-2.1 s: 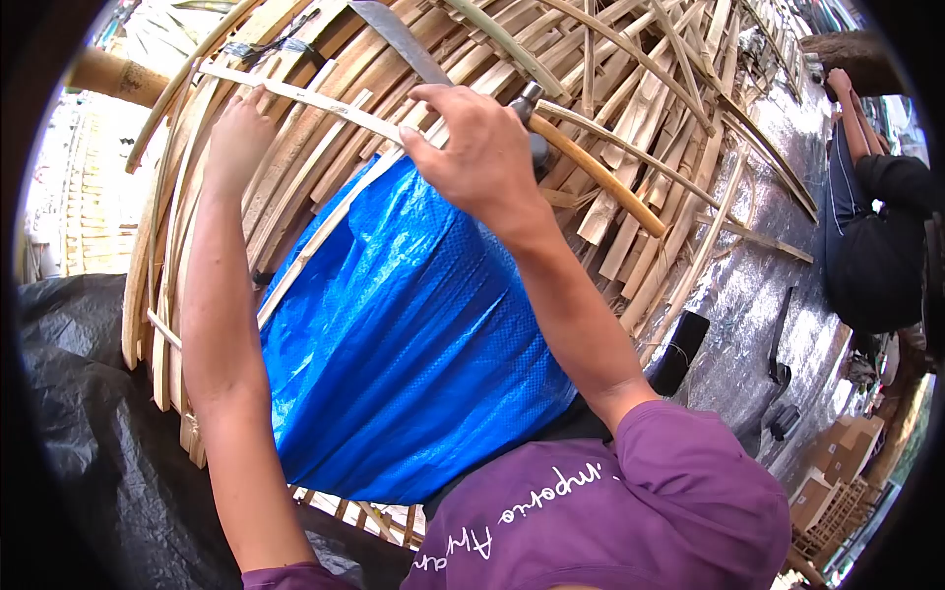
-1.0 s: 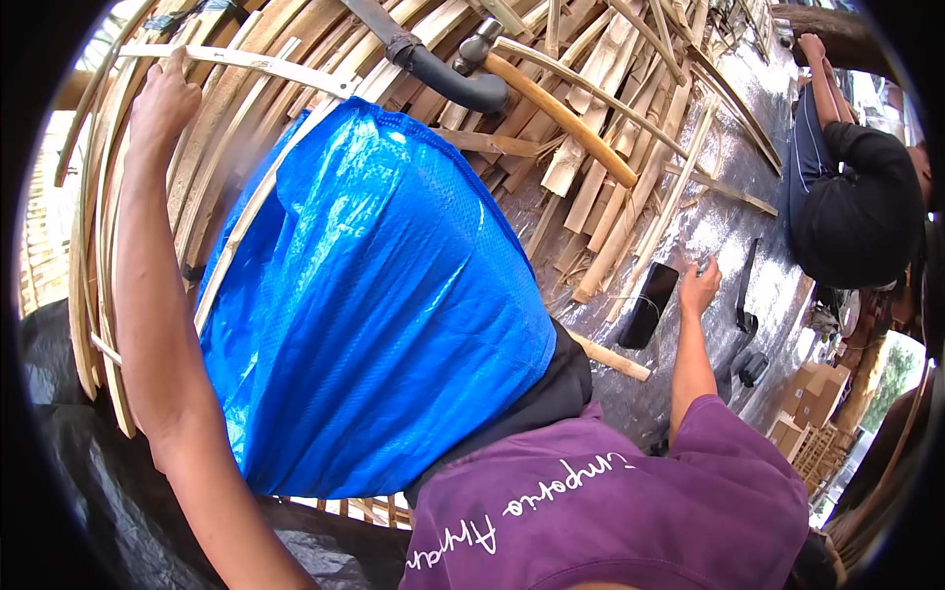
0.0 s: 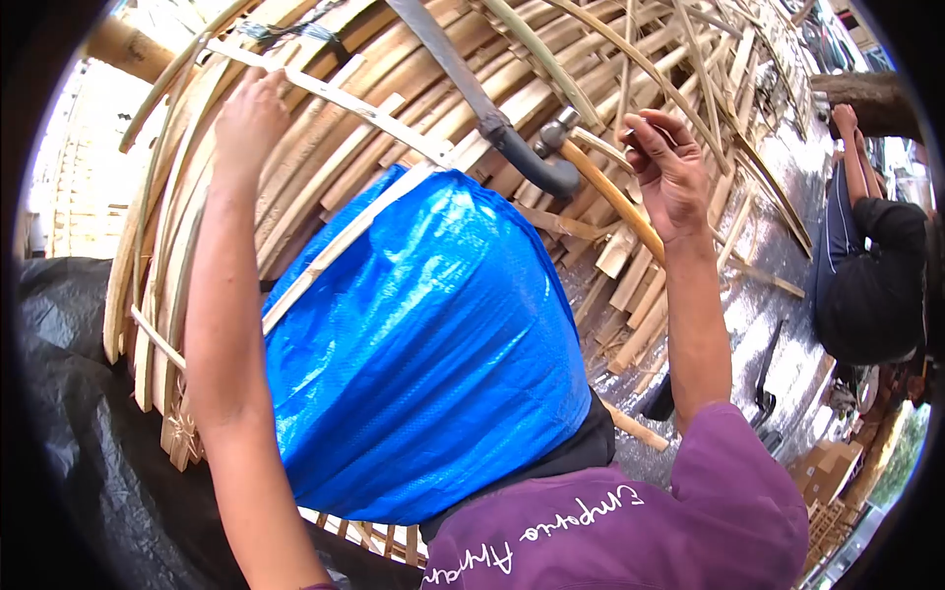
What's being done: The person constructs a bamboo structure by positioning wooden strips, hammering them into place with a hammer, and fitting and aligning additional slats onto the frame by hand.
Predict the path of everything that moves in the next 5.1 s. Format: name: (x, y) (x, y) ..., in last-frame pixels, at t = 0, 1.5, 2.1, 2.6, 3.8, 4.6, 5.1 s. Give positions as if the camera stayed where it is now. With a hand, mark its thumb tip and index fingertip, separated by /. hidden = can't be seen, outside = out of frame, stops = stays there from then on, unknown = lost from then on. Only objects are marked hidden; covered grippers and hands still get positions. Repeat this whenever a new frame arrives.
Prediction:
wooden-handled hammer: (602, 183) (602, 183) (602, 183) (602, 183) (627, 118) (298, 36) (299, 43)
bamboo slat frame: (281, 199) (220, 220) (223, 218) (279, 200) stops
small nail: (626, 130) (257, 58) (257, 63) hidden hidden hidden hidden
left hand: (270, 98)/(282, 74) (271, 67)/(248, 51) (262, 67)/(240, 51) (267, 64)/(246, 52) (267, 65)/(232, 52) stops
right hand: (644, 128)/(641, 112) (265, 64)/(259, 56) (260, 73)/(260, 60) (438, 44)/(443, 23) (622, 151)/(627, 119) (272, 59)/(290, 54) (285, 68)/(300, 64)

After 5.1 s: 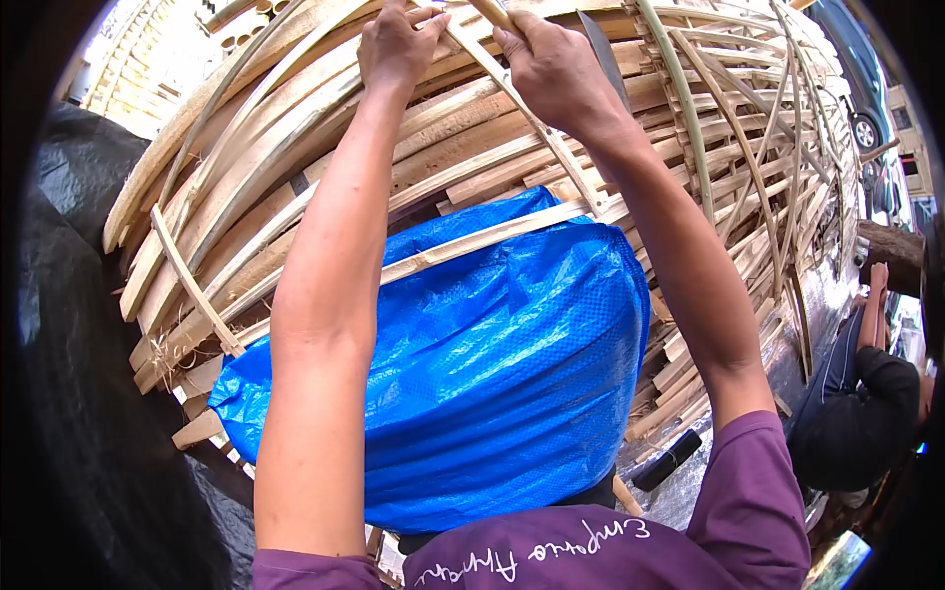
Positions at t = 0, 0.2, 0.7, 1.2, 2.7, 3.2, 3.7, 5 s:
wooden-handled hammer: (492, 12) (493, 14) (483, 22) hidden (486, 19) (499, 16) (512, 13) hidden
bamboo slat frame: (399, 165) (397, 167) (398, 168) (398, 171) (379, 173) stops
left hand: (445, 14)/outside (444, 16)/outside (438, 16)/outside (445, 16)/outside (394, 11)/outside outside (398, 16)/outside (381, 25)/(406, 3)
right hand: (501, 33)/(506, 38) (497, 23)/(501, 21) (505, 34)/(509, 32) (499, 16)/(503, 19) (498, 38)/(508, 41) outside (503, 24)/(503, 25) outside

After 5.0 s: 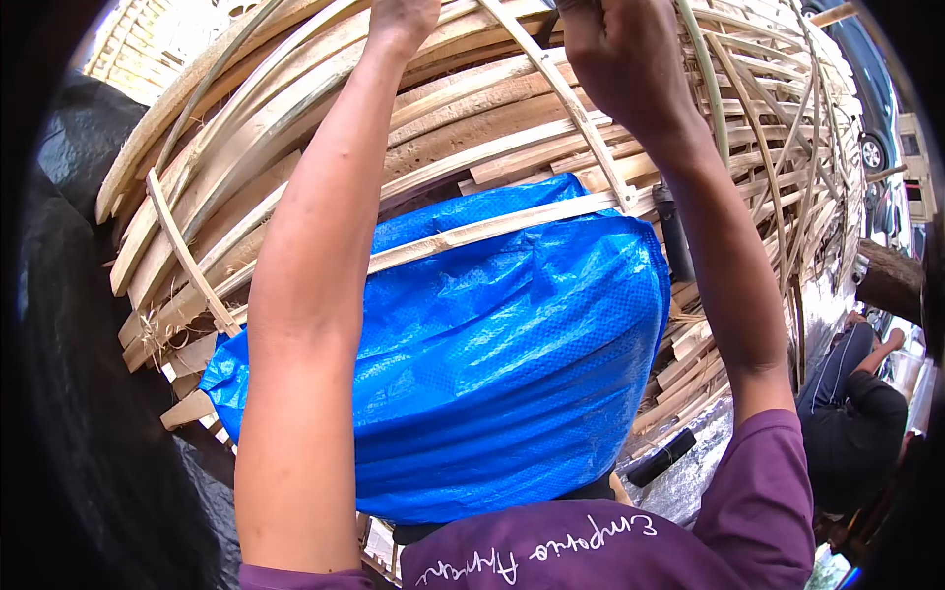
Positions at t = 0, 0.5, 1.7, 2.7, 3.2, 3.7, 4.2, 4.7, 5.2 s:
wooden-handled hammer: hidden outside (621, 185) (621, 185) (621, 186) (624, 189) (617, 192) outside outside
bamboo slat frame: (396, 147) (395, 145) (388, 119) (397, 79) (396, 90) (385, 93) (369, 104) (370, 108) (372, 116)
left hand: outside outside (476, 16)/outside outside (462, 31)/outside (438, 22)/outside (442, 23)/outside (435, 17)/(438, 4) (435, 19)/(439, 2)
right hand: outside (554, 6)/outside (618, 229)/(593, 191) (618, 228)/(590, 175) (620, 232)/(590, 178) (621, 234)/(591, 180) (614, 236)/(586, 189) (600, 20)/outside (567, 13)/outside

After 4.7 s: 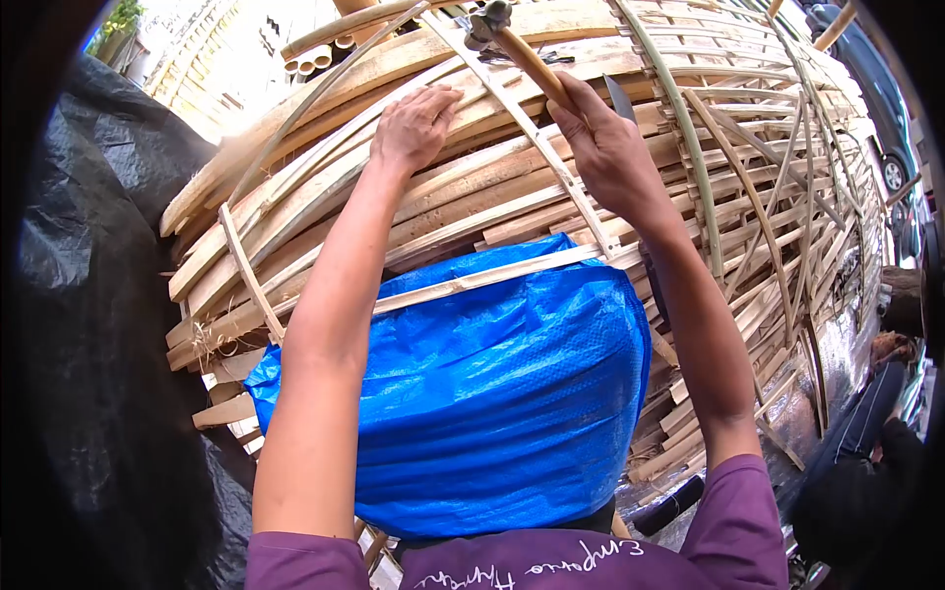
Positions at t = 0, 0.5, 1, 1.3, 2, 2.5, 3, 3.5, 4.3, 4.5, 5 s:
wooden-handled hammer: (532, 63) (515, 66) (526, 72) (583, 111) (592, 194) (586, 198) (578, 114) (518, 44) (576, 151) (610, 155) (611, 156)
bamboo slat frame: (406, 180) (408, 187) (411, 180) (409, 175) (403, 149) (400, 151) (412, 169) (409, 187) (398, 156) (394, 144) (396, 146)
left hand: (453, 107)/(456, 95) (453, 108)/(457, 93) (457, 108)/(458, 91) (464, 110)/(451, 90) (471, 55)/(476, 64) (478, 72)/(475, 78) (467, 100)/(467, 88) (467, 101)/(465, 88) (474, 93)/(468, 78) (458, 76)/(464, 69) (464, 73)/(464, 76)
right hand: (557, 109)/(555, 82) (543, 102)/(538, 76) (555, 104)/(550, 83) (580, 142)/(572, 119) (577, 236)/(576, 190) (566, 240)/(573, 192) (571, 153)/(579, 114) (545, 88)/(538, 53) (569, 182)/(569, 146) (597, 177)/(599, 145) (594, 180)/(600, 147)

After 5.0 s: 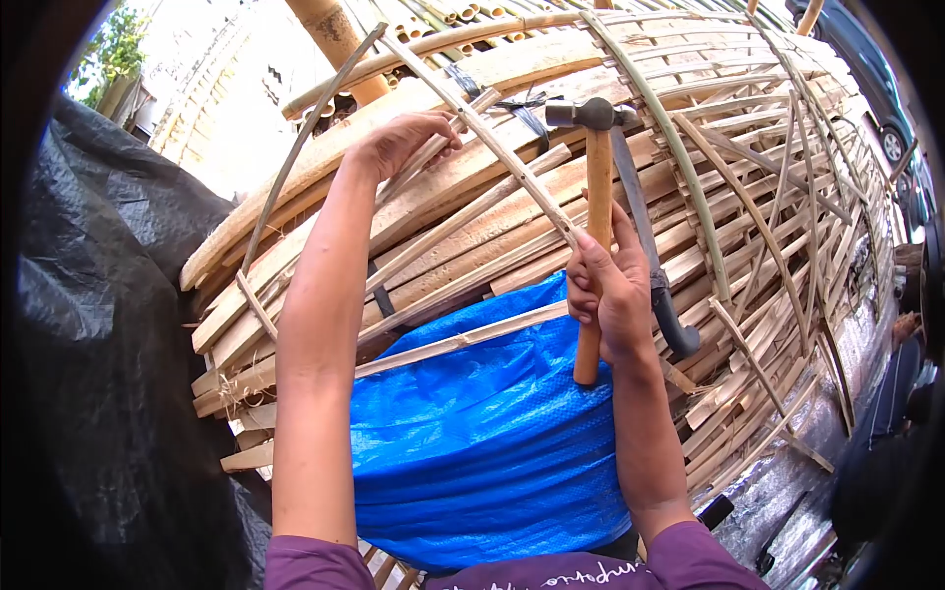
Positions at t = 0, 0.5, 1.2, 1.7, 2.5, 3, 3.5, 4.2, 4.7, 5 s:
wooden-handled hammer: (600, 206) (606, 209) (605, 209) (603, 205) (605, 213) (613, 213) (615, 215) stops
bamboo slat frame: (396, 214) (400, 224) (387, 228) (378, 228) (386, 224) (390, 222) (389, 223) (332, 198) (326, 179) (351, 178)
left hand: (455, 131)/(455, 133) (441, 152)/(443, 140) (403, 140)/(406, 114) (393, 148)/(385, 129) (376, 156)/(373, 138) (389, 163)/(386, 149) (395, 204)/(394, 170) (320, 134)/(327, 127) (326, 147)/(340, 149) (345, 203)/(351, 206)

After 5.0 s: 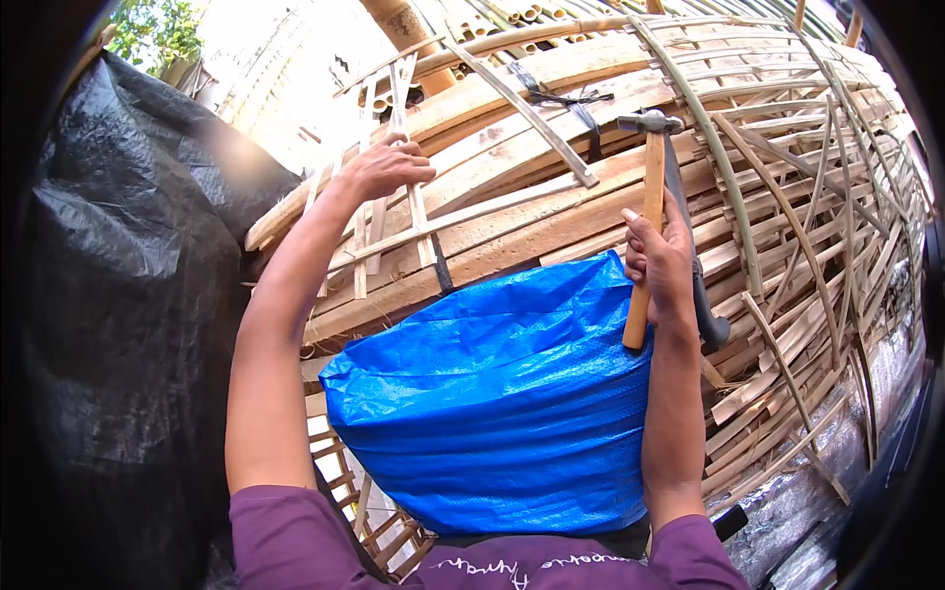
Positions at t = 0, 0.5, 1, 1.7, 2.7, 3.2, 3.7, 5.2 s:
wooden-handled hammer: (654, 195) (649, 202) (652, 201) (647, 207) (646, 209) (643, 210) (653, 204) (621, 202)
bamboo slat frame: (421, 155) (406, 176) (398, 171) (423, 174) (425, 174) (458, 170) (525, 151) (492, 137)
left hand: (414, 176)/(419, 179) (401, 204)/(376, 184) (393, 202)/(361, 170) (409, 219)/(395, 177) (446, 291)/(441, 253) (480, 295)/(470, 255) (505, 273)/(514, 234) (474, 216)/(453, 192)
right hand: (626, 213)/(644, 184) (624, 216)/(640, 186) (628, 216)/(639, 190) (624, 220)/(634, 193) (622, 219)/(633, 196) (619, 220)/(633, 193) (629, 215)/(642, 186) (598, 218)/(616, 191)

